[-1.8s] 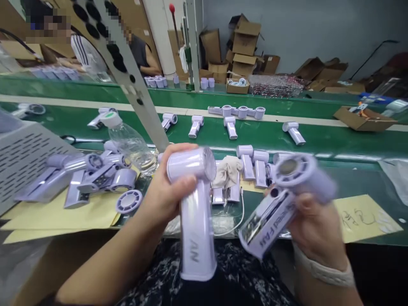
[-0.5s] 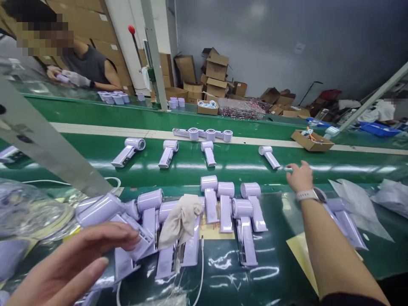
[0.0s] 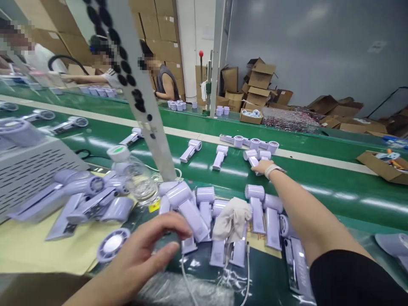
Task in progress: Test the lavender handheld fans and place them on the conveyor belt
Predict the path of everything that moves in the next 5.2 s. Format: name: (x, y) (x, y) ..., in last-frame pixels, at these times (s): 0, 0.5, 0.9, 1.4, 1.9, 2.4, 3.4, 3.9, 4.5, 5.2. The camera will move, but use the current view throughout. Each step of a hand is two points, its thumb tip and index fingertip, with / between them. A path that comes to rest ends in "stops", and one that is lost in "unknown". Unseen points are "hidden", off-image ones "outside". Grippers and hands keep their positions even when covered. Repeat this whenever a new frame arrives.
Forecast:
lavender handheld fan: (252, 158) (185, 227) (164, 218) (184, 217) (185, 224) (182, 224) (210, 237) (217, 239) (220, 237) (214, 243)
lavender handheld fan: (265, 157) (180, 244) (152, 266) (181, 266) (173, 263) (179, 262) (283, 284) (278, 278) (273, 276) (277, 287)
white charging cable: (247, 289) (247, 289) outside outside outside outside outside stops
left hand: (178, 241)/(185, 236) (160, 225)/(199, 227) (112, 249)/(170, 232) (148, 220)/(193, 231) (140, 239)/(194, 241) (144, 221)/(188, 239) (219, 272)/(223, 246) outside/(234, 265) (233, 285)/(233, 252) (227, 281)/(228, 254)
right hand: (250, 165)/(254, 162) (179, 297)/(189, 253) (257, 254)/(258, 254) (214, 300)/(210, 299) (198, 293)/outside (209, 297)/outside (261, 303)/(259, 261) (267, 294)/(261, 265) (262, 291)/(256, 263) (266, 291)/(258, 267)

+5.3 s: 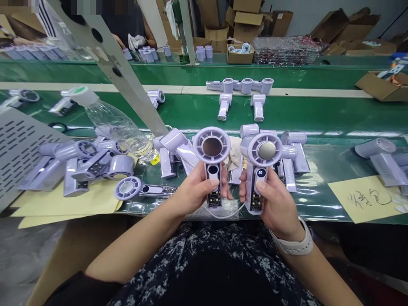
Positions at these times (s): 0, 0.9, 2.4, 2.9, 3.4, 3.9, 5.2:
lavender handheld fan: (213, 167) (217, 167) (225, 189) (227, 190) (226, 191) (226, 192) (224, 197)
lavender handheld fan: (261, 170) (263, 172) (248, 187) (250, 188) (249, 189) (249, 189) (249, 193)
left hand: (223, 183)/(223, 172) (227, 177)/(225, 169) (205, 167)/(233, 195) (208, 168)/(233, 195) (206, 170)/(234, 195) (207, 172)/(232, 196) (204, 172)/(232, 200)
right hand: (254, 180)/(249, 171) (259, 179)/(252, 175) (245, 188)/(253, 181) (246, 187)/(254, 183) (244, 190)/(253, 185) (243, 193)/(253, 186) (244, 194)/(248, 180)

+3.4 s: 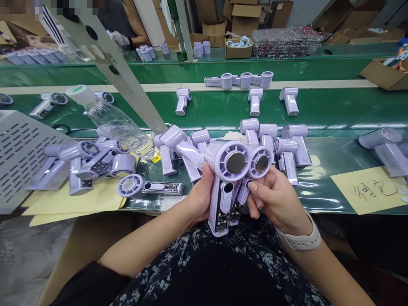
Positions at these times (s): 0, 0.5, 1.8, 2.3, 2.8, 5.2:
lavender handheld fan: (225, 183) (225, 184) (224, 189) (227, 187) (228, 186) (189, 158)
lavender handheld fan: (249, 180) (249, 180) (248, 184) (251, 180) (251, 179) (216, 147)
lavender handheld fan: (289, 100) (289, 100) (289, 100) (289, 100) (289, 100) (339, 150)
lavender handheld fan: (255, 100) (255, 100) (255, 100) (255, 100) (255, 100) (318, 148)
left hand: (204, 162)/(234, 187) (205, 164)/(232, 188) (203, 164)/(232, 192) (203, 167)/(233, 190) (204, 168)/(234, 190) (151, 144)/(199, 166)
right hand: (243, 181)/(253, 176) (243, 185)/(253, 177) (244, 185)/(248, 172) (243, 185)/(253, 178) (246, 180)/(257, 179) (308, 161)/(315, 156)

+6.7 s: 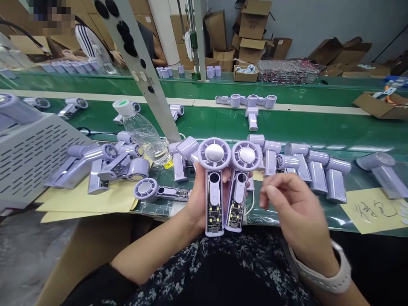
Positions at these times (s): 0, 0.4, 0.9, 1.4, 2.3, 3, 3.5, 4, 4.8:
lavender handheld fan: (214, 181) (225, 185) (217, 179) (245, 182) (241, 172) (247, 175) (241, 219) (202, 169) (276, 170)
lavender handheld fan: (242, 181) (249, 184) (239, 178) (268, 172) (271, 177) (275, 179) (287, 220) (376, 191) (278, 208)
left hand: (199, 156)/(224, 184) (205, 162)/(231, 189) (207, 157)/(223, 181) (226, 169)/(251, 174) (243, 164)/(251, 171) (250, 179)/(247, 163) (238, 198)/(237, 194) (204, 140)/(198, 131) (288, 186)/(267, 145)
right hand: (262, 184)/(267, 190) (265, 176)/(268, 189) unknown

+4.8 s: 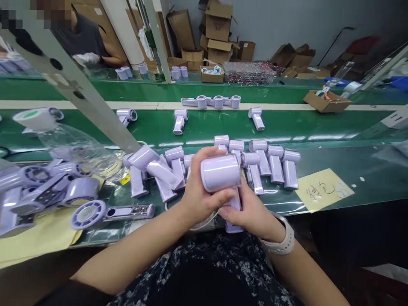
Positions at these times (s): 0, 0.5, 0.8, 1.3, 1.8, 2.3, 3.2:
lavender handheld fan: (256, 118) (256, 118) (237, 108) (172, 112) (147, 169) (169, 164) (149, 162)
lavender handheld fan: (180, 121) (180, 121) (180, 121) (164, 124) (120, 182) (138, 178) (119, 178)
white charging cable: (203, 226) (203, 226) (203, 226) (203, 226) (203, 230) (206, 220) (178, 253)
right hand: (222, 205)/(233, 155) (284, 121)/(285, 122) (219, 116)/(222, 113) (175, 138)/(179, 132) (223, 191)/(224, 189) (228, 190)/(226, 190) (166, 213)/(183, 220)

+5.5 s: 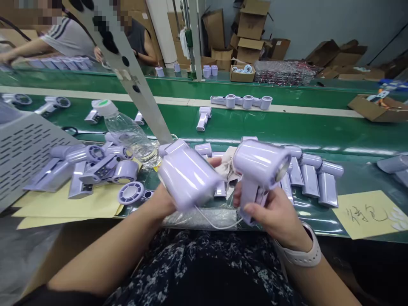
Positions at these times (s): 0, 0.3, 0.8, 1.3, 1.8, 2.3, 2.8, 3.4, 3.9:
lavender handheld fan: (258, 177) (266, 169) (244, 178) (251, 182) (250, 180) (254, 181) (255, 187) (257, 194) (273, 186)
lavender handheld fan: (188, 174) (190, 165) (212, 175) (211, 174) (215, 175) (215, 176) (217, 182) (221, 185) (234, 182)
left hand: (199, 176)/(207, 156) (208, 188)/(211, 162) (223, 197)/(222, 186) (220, 183)/(220, 177) (222, 188)/(223, 179) (227, 188)/(224, 178) (211, 181)/(217, 173) (227, 190)/(237, 188) (231, 196)/(233, 169)
right hand: (237, 197)/(236, 181) (253, 187)/(249, 175) (236, 192)/(235, 178) (245, 190)/(241, 182) (248, 185)/(238, 183) (250, 186)/(244, 182) (265, 179)/(244, 184) (267, 179)/(248, 191) (280, 173)/(267, 168)

